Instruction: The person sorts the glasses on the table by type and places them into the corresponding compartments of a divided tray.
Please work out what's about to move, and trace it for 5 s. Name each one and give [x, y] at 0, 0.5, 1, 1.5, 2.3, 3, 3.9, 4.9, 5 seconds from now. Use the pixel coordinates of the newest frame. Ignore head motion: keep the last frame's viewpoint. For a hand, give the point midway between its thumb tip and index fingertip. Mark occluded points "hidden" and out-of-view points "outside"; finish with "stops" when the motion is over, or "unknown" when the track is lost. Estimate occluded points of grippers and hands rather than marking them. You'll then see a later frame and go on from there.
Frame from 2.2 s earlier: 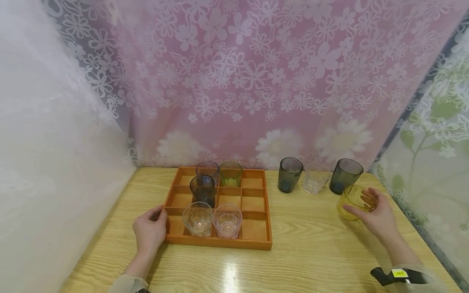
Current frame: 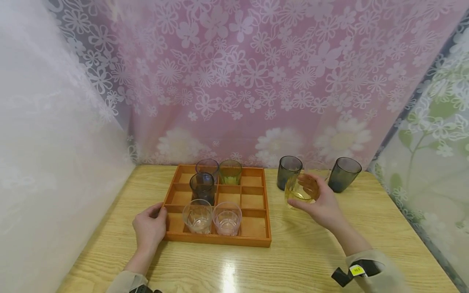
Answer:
yellow glass: [300, 191] [280, 183] [264, 176] [256, 170] stops
right hand: [300, 186] [281, 179] [265, 170] [258, 165] [256, 169] [256, 170] [258, 170] [269, 175] [270, 177]

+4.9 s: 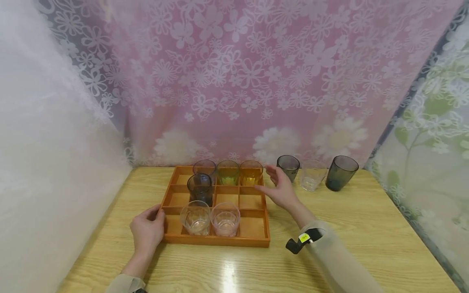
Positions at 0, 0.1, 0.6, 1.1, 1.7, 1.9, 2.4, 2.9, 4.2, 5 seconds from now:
tall dark gray glass: [288, 168] [288, 168] [288, 168] [288, 168] [288, 168] [288, 168] [285, 172] [285, 172] [273, 171] [240, 180]
right hand: [266, 175] [268, 177] [280, 186] [296, 185] [299, 178] [296, 173] [291, 168] [289, 167] [271, 168] [239, 175]

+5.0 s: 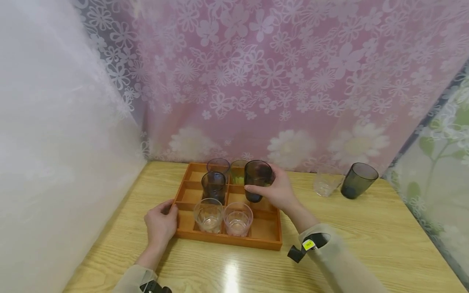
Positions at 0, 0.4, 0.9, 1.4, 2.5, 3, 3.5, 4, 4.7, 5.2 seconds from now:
tall dark gray glass: [257, 181] [247, 182] [243, 187] stops
right hand: [255, 176] [246, 178] [242, 185] [240, 188] [242, 185] [259, 186] [283, 193] [302, 199] [323, 200] [335, 198]

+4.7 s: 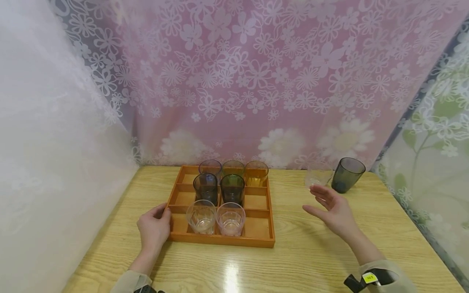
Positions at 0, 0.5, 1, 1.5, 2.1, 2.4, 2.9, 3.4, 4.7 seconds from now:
clear faceted glass: [317, 177] [317, 177] [317, 177] [318, 179] [316, 180] [314, 178] [309, 183] [300, 189] [261, 211]
right hand: [313, 196] [324, 193] [329, 186] [323, 179] [317, 174] [315, 173] [309, 179] [298, 186] [263, 210]

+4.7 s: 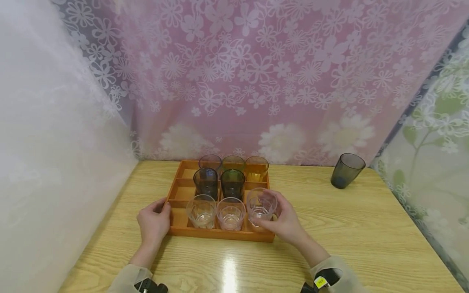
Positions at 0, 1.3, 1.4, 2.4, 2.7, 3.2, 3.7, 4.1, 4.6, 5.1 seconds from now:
right hand: [263, 205] [263, 211] [263, 211] [276, 208] [287, 204] [310, 203] [332, 201] [346, 194] [354, 182] [354, 169]

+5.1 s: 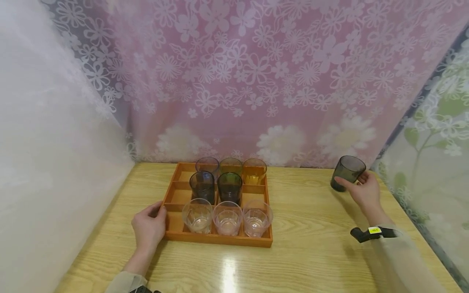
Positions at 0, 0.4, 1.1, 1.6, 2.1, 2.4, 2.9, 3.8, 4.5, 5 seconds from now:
tall dark gray glass: [347, 173] [347, 174] [347, 173] [345, 175] [332, 171] [320, 170] [294, 172] [258, 180] [254, 186] [254, 187]
right hand: [354, 172] [352, 169] [349, 170] [346, 171] [332, 168] [321, 167] [296, 169] [261, 177] [257, 186] [257, 187]

